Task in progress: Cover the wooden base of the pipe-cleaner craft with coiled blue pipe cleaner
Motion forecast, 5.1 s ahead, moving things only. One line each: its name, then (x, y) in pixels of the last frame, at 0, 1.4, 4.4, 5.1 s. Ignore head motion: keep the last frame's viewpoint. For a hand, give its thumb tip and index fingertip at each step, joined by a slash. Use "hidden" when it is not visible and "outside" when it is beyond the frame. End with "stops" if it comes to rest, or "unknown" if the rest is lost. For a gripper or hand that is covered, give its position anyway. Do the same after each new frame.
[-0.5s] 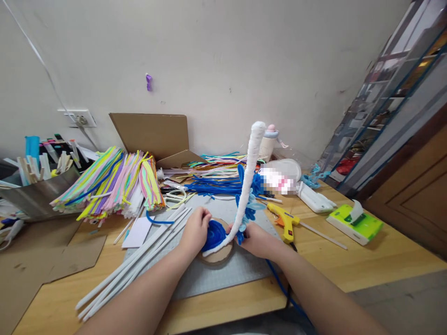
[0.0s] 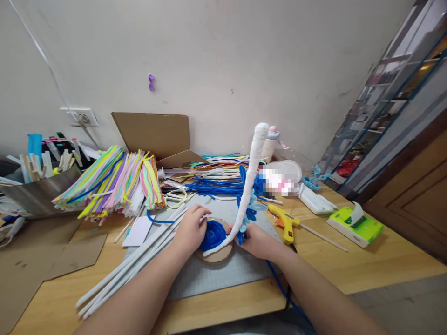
long blue pipe cleaner: (273, 270) hidden hidden (311, 156)
left hand: (203, 218)/(212, 213) (221, 230)/(229, 234) (220, 231)/(228, 233) (219, 231)/(224, 234)

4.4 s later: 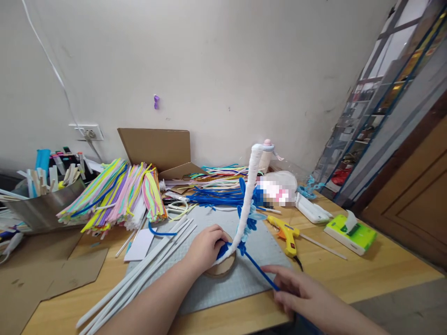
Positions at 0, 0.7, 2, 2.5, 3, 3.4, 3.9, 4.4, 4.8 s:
pipe-cleaner craft with white stem and round wooden base: (242, 224) (242, 224) (244, 223) (243, 221) (227, 223) (225, 222) stops
long blue pipe cleaner: hidden (301, 170) (283, 280) (261, 294) (259, 287) (268, 295) (227, 244) (280, 308) (283, 313)
left hand: (222, 242)/(230, 244) (222, 242)/(227, 245) (223, 242)/(227, 245) (223, 272)/(229, 241) (224, 267)/(216, 240) (215, 253)/(221, 240) (211, 252)/(218, 245) (214, 251)/(221, 247) (213, 251)/(221, 246)

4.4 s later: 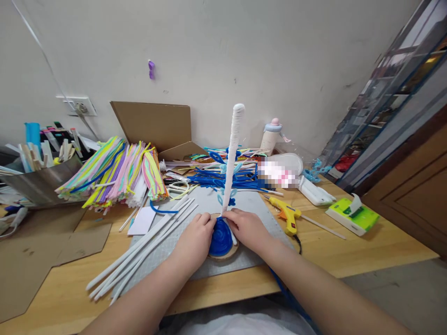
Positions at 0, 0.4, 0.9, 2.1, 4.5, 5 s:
long blue pipe cleaner: (277, 279) (280, 283) (224, 224) stops
left hand: (214, 228)/(221, 225) (213, 228)/(221, 224) (219, 223)/(221, 220) (200, 203)/(200, 214) unknown

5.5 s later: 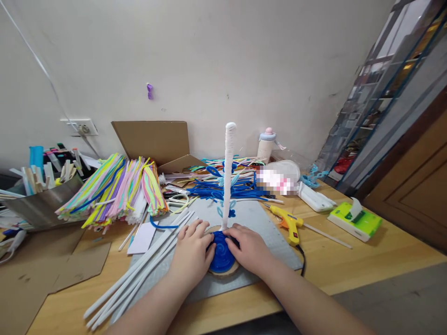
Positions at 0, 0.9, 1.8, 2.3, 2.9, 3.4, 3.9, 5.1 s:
long blue pipe cleaner: (226, 236) (270, 283) (272, 282) (259, 285) (245, 297) (243, 295) (243, 295) (235, 305)
yellow hot glue gun: (289, 221) (289, 221) (289, 221) (289, 221) (289, 223) (315, 210) (280, 228) (251, 231)
left hand: (212, 242)/(216, 239) (216, 244)/(226, 234) (215, 243)/(224, 231) (236, 246)/(227, 238) (228, 247)/(227, 239) (226, 248)/(226, 236) (222, 249)/(223, 248) (213, 236)/(217, 228)
right hand: (228, 238)/(222, 235) (234, 239)/(230, 235) (231, 239)/(225, 234) outside/(276, 301) (285, 226)/(300, 239) (316, 211)/(312, 226) (278, 228)/(273, 229) (243, 231)/(247, 245)

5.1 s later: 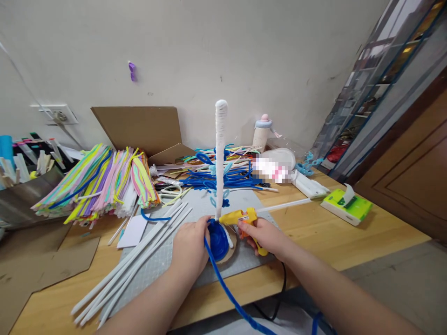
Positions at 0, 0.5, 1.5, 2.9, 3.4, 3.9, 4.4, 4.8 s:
right hand: (236, 221)/(240, 235) (235, 222)/(244, 234) (238, 224)/(238, 226) (241, 230)/(239, 233) (245, 233)/(242, 234) stops

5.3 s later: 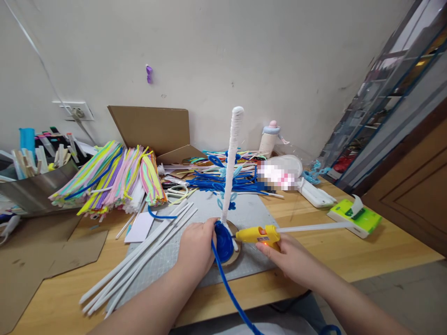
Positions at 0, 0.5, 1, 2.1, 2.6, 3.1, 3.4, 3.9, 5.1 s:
long blue pipe cleaner: (229, 292) (229, 293) (230, 294) (230, 295) (230, 295) (230, 293) (229, 295) (229, 295) (228, 226)
yellow hot glue gun: (260, 235) (260, 236) (262, 241) hidden (260, 265) (276, 242) (285, 230) (271, 219) (271, 219)
left hand: (212, 230)/(217, 221) (212, 229)/(217, 221) (212, 229)/(217, 221) (211, 231)/(218, 222) (212, 231)/(218, 221) (212, 230)/(217, 221) (213, 228)/(217, 222) (216, 227)/(217, 223) (214, 236)/(222, 229)

